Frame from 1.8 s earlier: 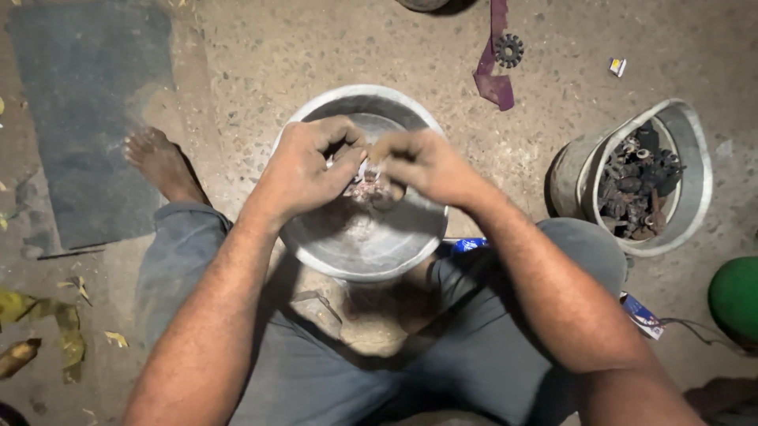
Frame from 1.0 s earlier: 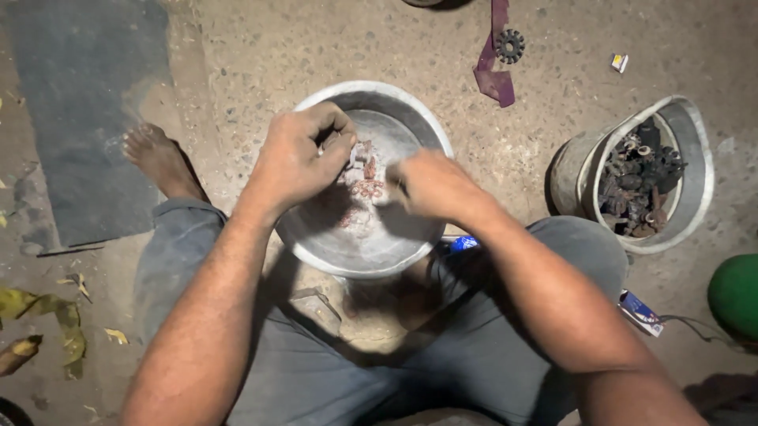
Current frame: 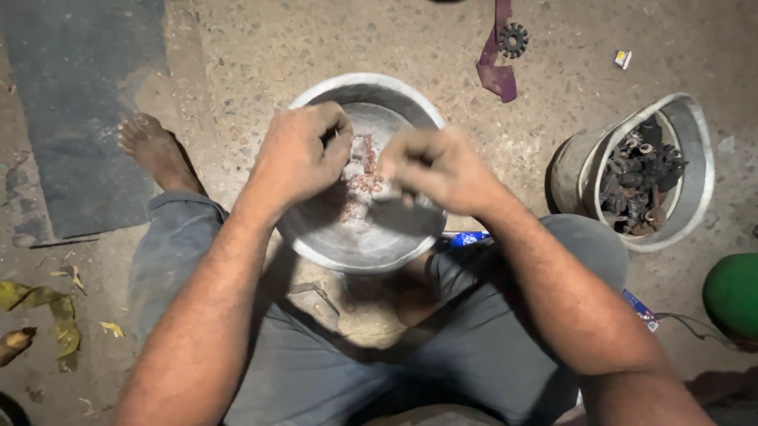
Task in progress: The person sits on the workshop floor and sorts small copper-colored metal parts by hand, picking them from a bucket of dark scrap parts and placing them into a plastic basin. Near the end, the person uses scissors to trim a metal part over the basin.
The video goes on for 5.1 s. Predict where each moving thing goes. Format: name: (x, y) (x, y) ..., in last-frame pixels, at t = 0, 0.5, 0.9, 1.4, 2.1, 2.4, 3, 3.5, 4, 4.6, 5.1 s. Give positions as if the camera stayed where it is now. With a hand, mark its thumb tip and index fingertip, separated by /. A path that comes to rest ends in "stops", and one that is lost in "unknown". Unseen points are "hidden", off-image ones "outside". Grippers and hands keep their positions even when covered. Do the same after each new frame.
small copper-wound stator core: (340, 151) (359, 166) (358, 159) (349, 144) (373, 152) (363, 137) (357, 138) (372, 148) (378, 141) (383, 144) (389, 146)
thin copper wire: (374, 178) (374, 182) (376, 177) (369, 189) (386, 159) (377, 186) (383, 181) (386, 160) (389, 169) (399, 144) (403, 143)
left hand: (350, 137)/(348, 131) (359, 150)/(361, 143) (359, 144)/(357, 134) (350, 132)/(349, 129) (374, 148)/(375, 139) (369, 130)/(368, 124) (363, 130)/(365, 124) (372, 142)/(370, 136) (375, 138)/(376, 133) (388, 148)/(389, 135) (393, 149)/(391, 140)
right hand: (389, 171)/(388, 174) (389, 173)/(367, 157) (398, 171)/(396, 171) (389, 192)/(394, 191) (395, 145)/(397, 141) (392, 174)/(397, 174) (398, 186)/(391, 166) (388, 160)/(382, 161) (392, 168)/(392, 154) (406, 145)/(405, 136) (413, 146)/(408, 135)

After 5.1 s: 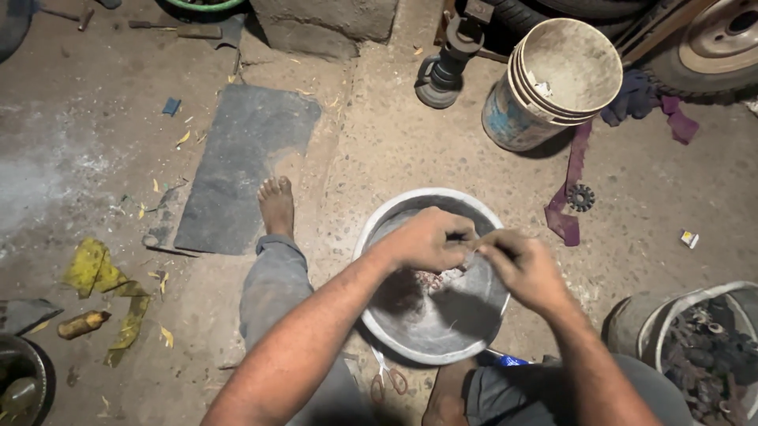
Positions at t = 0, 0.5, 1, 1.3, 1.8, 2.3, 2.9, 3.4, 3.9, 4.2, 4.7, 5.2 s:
small copper-wound stator core: (462, 248) (462, 240) (457, 230) (461, 231) (453, 234) (450, 234) (458, 251) (449, 237) (442, 222) (454, 238) (453, 222) (454, 236)
thin copper wire: (474, 250) (486, 249) (483, 249) (480, 248) (477, 247) (492, 244) (465, 265) (471, 255) (460, 274) (447, 267) (459, 251) (473, 239)
left hand: (465, 252)/(464, 244) (460, 239)/(461, 232) (458, 228)/(456, 221) (465, 226)/(459, 219) (456, 234)/(453, 228) (454, 243)/(452, 241) (459, 255)/(452, 252) (451, 237)/(450, 233) (448, 221)/(445, 215) (461, 228)/(455, 222) (457, 219)/(455, 214) (454, 236)/(451, 230)
right hand: (482, 254)/(479, 245) (494, 241)/(492, 233) (479, 272)/(469, 250) (468, 253)/(461, 234) (480, 251)/(477, 251) (500, 247)/(502, 242) (472, 266)/(467, 260) (473, 256)/(478, 253) (466, 284)/(466, 268) (456, 260)/(455, 234) (460, 245)/(461, 241) (475, 240)/(469, 247)

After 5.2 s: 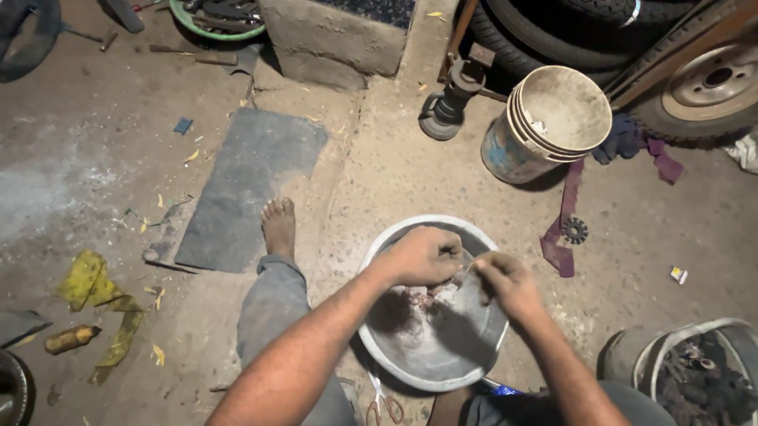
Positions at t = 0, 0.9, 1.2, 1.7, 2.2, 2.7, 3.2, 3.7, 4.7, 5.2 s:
small copper-wound stator core: (455, 262) (457, 258) (459, 267) (459, 269) (437, 252) (450, 267) (454, 267) (442, 271) (432, 269) (377, 254)
thin copper wire: (473, 266) (467, 271) (467, 277) (482, 268) (475, 281) (468, 295) (461, 309) (460, 286) (442, 289) (430, 281)
left hand: (455, 261)/(453, 256) (460, 252)/(457, 254) (464, 265)/(462, 261) (459, 269)/(458, 260) (448, 255)/(445, 253) (457, 270)/(456, 267) (460, 259)/(459, 258) (450, 270)/(447, 263) (439, 261)/(439, 257) (389, 233)/(388, 231)
right hand: (475, 267)/(469, 274) (469, 271)/(466, 272) (466, 270)/(462, 269) (483, 272)/(483, 270) (479, 280)/(485, 259) (460, 280)/(460, 280) (462, 284)/(461, 295) (464, 292)/(463, 285) (454, 284)/(445, 265) (463, 263)/(463, 268)

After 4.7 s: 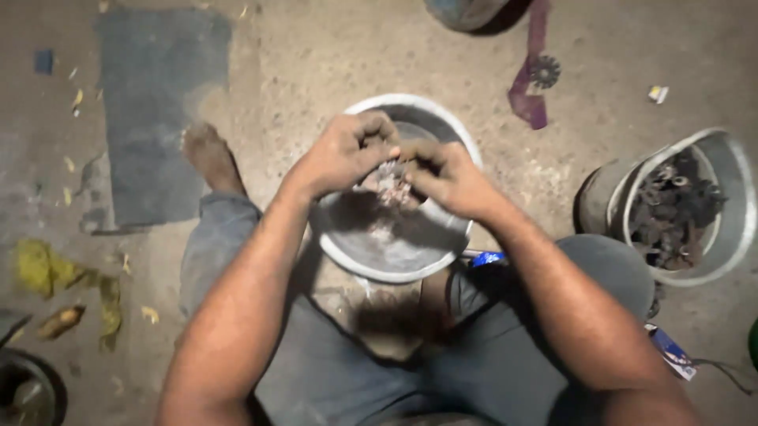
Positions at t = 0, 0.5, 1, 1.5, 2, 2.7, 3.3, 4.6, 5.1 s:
small copper-wound stator core: (386, 163) (320, 163) hidden hidden hidden hidden hidden hidden hidden
thin copper wire: (400, 183) (386, 178) (379, 192) (371, 215) (324, 240) (380, 226) (363, 234) (340, 241) (326, 237)
left hand: (391, 152)/(391, 148) (327, 135)/(327, 132) (320, 219)/(317, 206) (364, 209)/(365, 194) (238, 158)/(242, 141) (372, 247)/(377, 235) (373, 279)/(384, 266) (300, 241)/(303, 218) (320, 236)/(325, 219)
right hand: (412, 174)/(398, 155) (417, 148)/(419, 153) (399, 181)/(398, 179) (373, 205)/(373, 195) (353, 230)/(343, 222) (376, 213)/(363, 203) (360, 243)/(350, 231) (368, 257)/(353, 244) (353, 266)/(339, 254)

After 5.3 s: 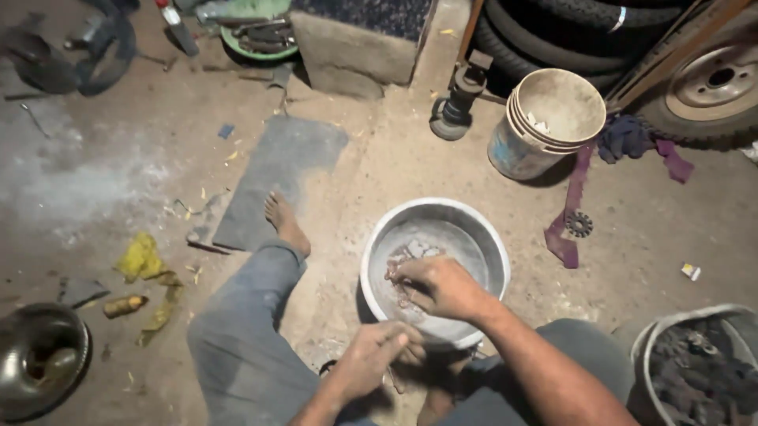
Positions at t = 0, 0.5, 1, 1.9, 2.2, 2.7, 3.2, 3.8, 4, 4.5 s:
thin copper wire: (403, 302) (390, 311) (364, 299) (380, 292) (380, 290) (356, 262) (348, 255) (385, 288) (379, 291) (384, 296)
left hand: (402, 335)/(414, 339) (252, 251)/(255, 240) (349, 252)/(357, 251) (363, 274)/(372, 265) (381, 301)/(394, 290) (361, 288)/(366, 269) (349, 278)/(360, 261) (366, 279)/(391, 279) (368, 281)/(386, 273) (385, 287)/(394, 292)
right hand: (409, 291)/(401, 277) (418, 305)/(408, 300) (395, 312)/(388, 307) (397, 311)/(394, 303) (385, 307)/(383, 290) (379, 317)/(387, 312) (372, 307)/(375, 303) (392, 265)/(376, 279) (396, 277)/(373, 284) (376, 314)/(370, 294)

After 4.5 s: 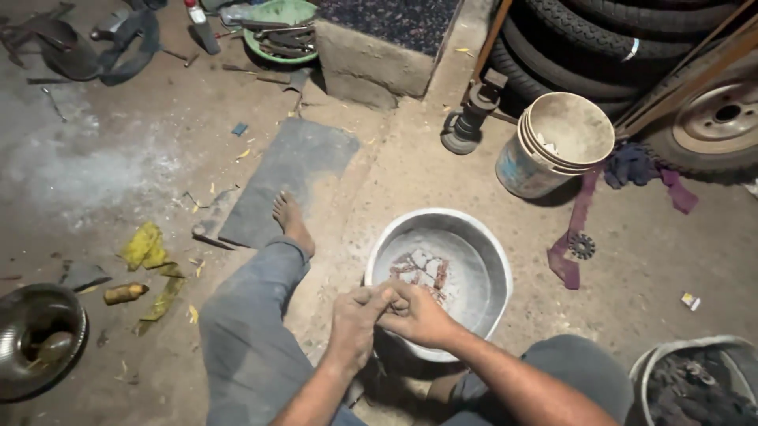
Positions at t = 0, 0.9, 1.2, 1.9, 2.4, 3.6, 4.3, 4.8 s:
thin copper wire: (387, 302) (385, 308) (390, 306) (379, 315) (391, 333) (375, 321) (368, 315) (358, 354)
left hand: (389, 292)/(398, 298) (402, 305)/(383, 302) (393, 303)/(386, 304) (371, 303)/(377, 319) (388, 327)/(397, 345) (367, 323)/(369, 330) (358, 313)/(359, 307) (355, 365)/(360, 357)
right hand: (378, 318)/(374, 298) (396, 323)/(390, 304) (393, 328)/(397, 305) (394, 312)/(397, 308) (402, 330)/(400, 319) (405, 319)/(395, 309) (372, 311)/(372, 307) (366, 347)/(366, 346)

